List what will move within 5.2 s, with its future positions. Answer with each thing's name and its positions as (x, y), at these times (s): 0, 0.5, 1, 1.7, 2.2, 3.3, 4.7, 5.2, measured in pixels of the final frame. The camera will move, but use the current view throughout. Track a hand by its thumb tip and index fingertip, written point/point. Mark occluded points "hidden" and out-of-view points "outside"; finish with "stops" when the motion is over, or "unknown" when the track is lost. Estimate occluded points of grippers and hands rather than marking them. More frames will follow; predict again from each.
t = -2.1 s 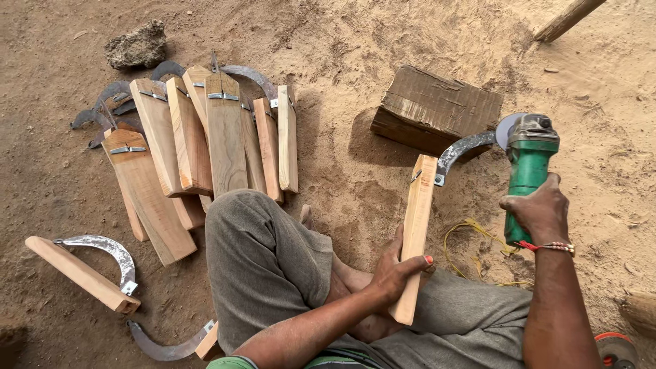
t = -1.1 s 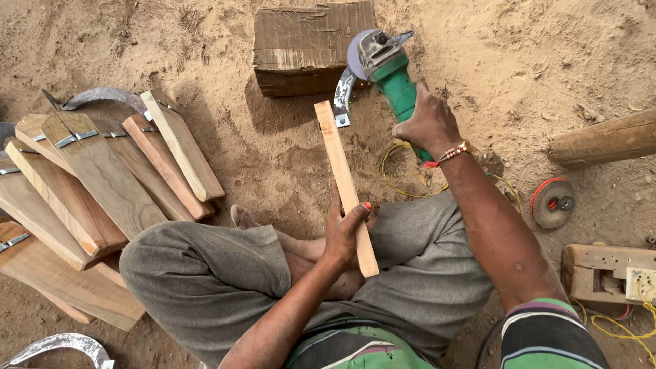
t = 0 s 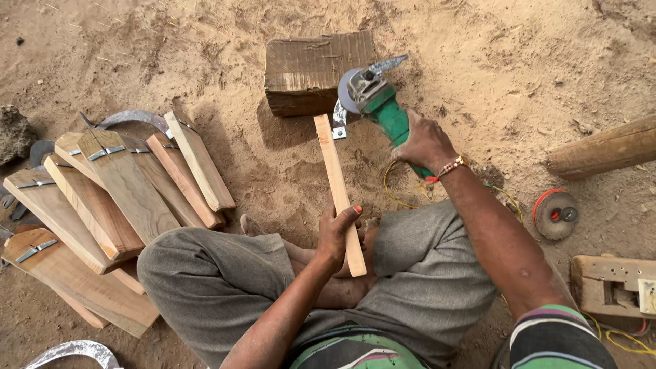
curved blade cutter with wooden base: (334, 170) (344, 175) (339, 178) (335, 179) (339, 182) (336, 169) (312, 163) (309, 163)
green angle grinder: (384, 111) (389, 104) (407, 86) (401, 83) (405, 76) (391, 87) (370, 112) (367, 116)
left hand: (357, 210)/(352, 206) (379, 216)/(348, 187) (375, 225)/(338, 200) (348, 184)/(335, 175) (355, 183)/(352, 189) (347, 167)/(345, 172) (320, 165)/(329, 170) (314, 165)/(327, 170)
right hand: (399, 153)/(406, 120) (399, 145)/(412, 106) (408, 130)/(427, 101) (408, 129)/(421, 94) (407, 118)/(425, 87) (397, 129)/(410, 98) (384, 155)/(390, 121) (384, 158)/(391, 117)

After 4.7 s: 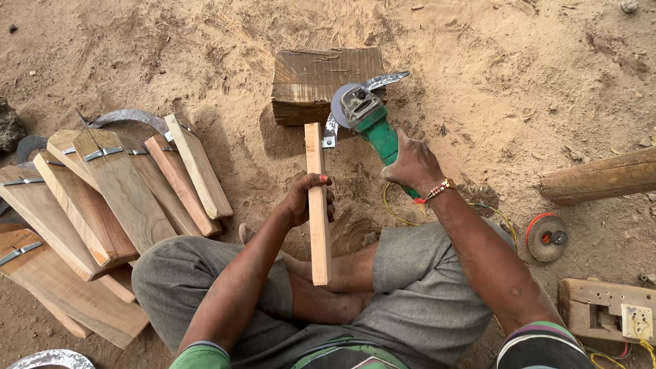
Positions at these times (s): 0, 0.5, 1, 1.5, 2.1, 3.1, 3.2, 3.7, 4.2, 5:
curved blade cutter with wooden base: (316, 176) (313, 176) (323, 181) stops
green angle grinder: (375, 129) (372, 133) (389, 112) (377, 123) (385, 113) (393, 106) (377, 116) (382, 121) (370, 134) (384, 114)
left hand: (324, 178)/(331, 183) (319, 178)/(330, 183) (337, 185)/(335, 188) (344, 185)/(328, 183) (345, 195)/(323, 190) stops
right hand: (387, 172)/(394, 139) (387, 174)/(395, 135) (396, 152)/(412, 116) (391, 162)/(401, 123) (397, 160)/(411, 122) (398, 147)/(409, 114) (392, 157)/(400, 122) (396, 162)/(404, 128) (392, 172)/(395, 135) (392, 156)/(403, 124)

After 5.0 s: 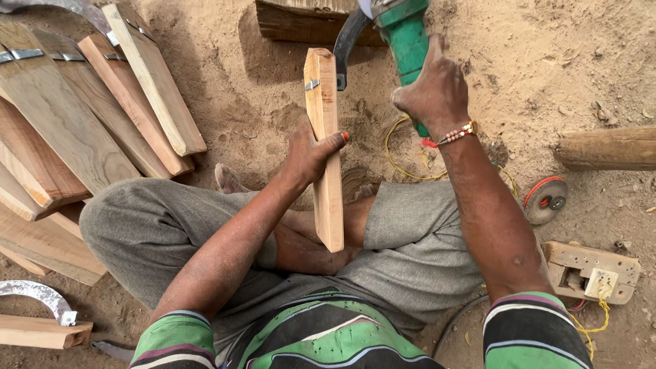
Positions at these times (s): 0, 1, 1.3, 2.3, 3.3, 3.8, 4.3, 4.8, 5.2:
curved blade cutter with wooden base: (324, 120) (319, 121) (316, 121) (320, 126) (340, 133) (348, 135) (344, 132) (338, 128) (317, 125)
green angle grinder: (406, 36) (385, 50) (382, 45) (443, 21) (442, 22) (460, 19) (445, 29) (422, 32) (392, 65)
left hand: (344, 136)/(321, 124) (336, 132)/(322, 126) (332, 132)/(321, 130) (339, 139)/(321, 130) (358, 136)/(341, 139) (361, 128)/(348, 135) (351, 121)/(350, 133) (342, 116)/(348, 130) (325, 116)/(329, 130)
right hand: (406, 94)/(428, 52) (398, 111)/(416, 62) (402, 104)/(415, 53) (430, 84)/(459, 41) (434, 77)/(466, 41) (435, 76)/(470, 41) (431, 83)/(463, 45) (413, 88)/(441, 44) (402, 117)/(414, 64)

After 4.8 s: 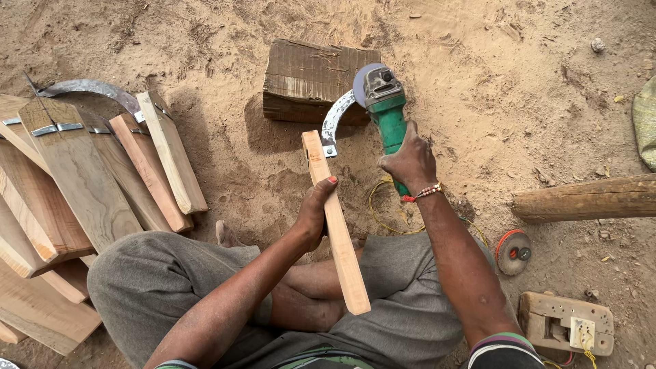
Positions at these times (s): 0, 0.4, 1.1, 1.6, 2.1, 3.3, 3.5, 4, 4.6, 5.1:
curved blade cutter with wooden base: (326, 190) (307, 188) (305, 181) (317, 184) (322, 191) (313, 192) (315, 191) (312, 192) (320, 194) (323, 192)
green angle grinder: (390, 117) (369, 140) (372, 132) (379, 123) (374, 132) (391, 111) (392, 108) (393, 116) (401, 109) (407, 114)
left hand: (330, 179)/(334, 192) (315, 180)/(317, 192) (310, 172)/(317, 186) (322, 171)/(324, 184) (326, 179)/(329, 190) (332, 201)/(308, 197) (333, 202)/(308, 193) (331, 203)/(316, 205) (329, 186)/(329, 199) (330, 185)/(332, 200)
right hand: (386, 158)/(405, 125) (380, 180)/(385, 139) (378, 174)/(389, 137) (376, 163)/(391, 132) (375, 168)/(392, 134) (394, 156)/(410, 124) (391, 155)/(408, 121) (397, 160)/(413, 129) (395, 155)/(412, 126) (394, 157)/(414, 132)

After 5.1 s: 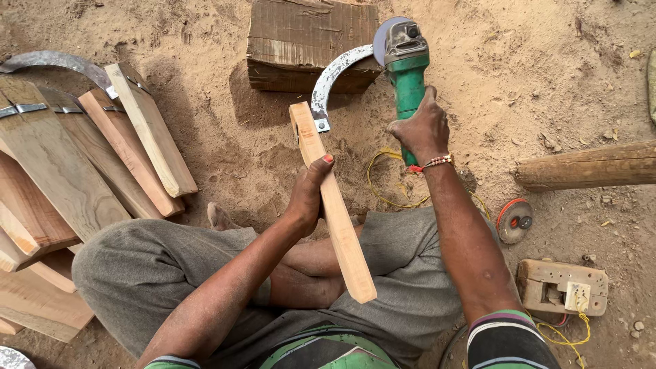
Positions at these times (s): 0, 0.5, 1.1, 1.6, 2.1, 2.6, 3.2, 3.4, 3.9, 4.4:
curved blade cutter with wooden base: (320, 168) (294, 163) (288, 165) (291, 169) (296, 173) (298, 173) (298, 172) (297, 170) (285, 159) (284, 159)
green angle grinder: (408, 78) (363, 103) (360, 96) (350, 109) (367, 89) (365, 93) (387, 75) (363, 90) (350, 98) (351, 102)
left hand: (327, 161)/(329, 175) (301, 153)/(303, 170) (292, 157)/(302, 171) (293, 158)/(308, 175) (298, 160)/(313, 176) (298, 157)/(313, 177) (299, 160)/(312, 176) (299, 158)/(311, 171) (291, 150)/(293, 162) (289, 150)/(297, 164)
right hand: (395, 126)/(416, 99) (375, 151)/(383, 118) (364, 149)/(375, 119) (364, 151)/(377, 110) (365, 141)/(384, 107) (372, 139)/(393, 102) (384, 124)/(404, 92) (370, 136)/(385, 105) (353, 148)/(368, 116) (357, 152)/(368, 119)

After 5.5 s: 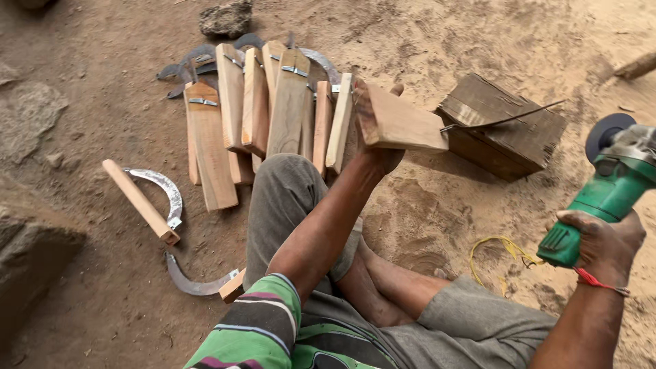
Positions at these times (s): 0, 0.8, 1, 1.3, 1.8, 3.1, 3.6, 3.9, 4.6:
curved blade cutter with wooden base: (412, 125) (442, 95) (450, 87) (456, 75) outside (447, 159) (453, 154) stops
green angle grinder: (610, 190) (534, 182) (515, 179) (509, 174) (550, 189) (557, 195) (547, 177) (543, 173) (550, 176)
right hand: (565, 213)/(582, 210) (508, 210)/(521, 193) (490, 209)/(504, 191) (487, 204)/(500, 183) (523, 216)/(540, 201) (528, 226)/(560, 213) (522, 216)/(560, 196) (523, 211)/(562, 189) (535, 220)/(572, 197)

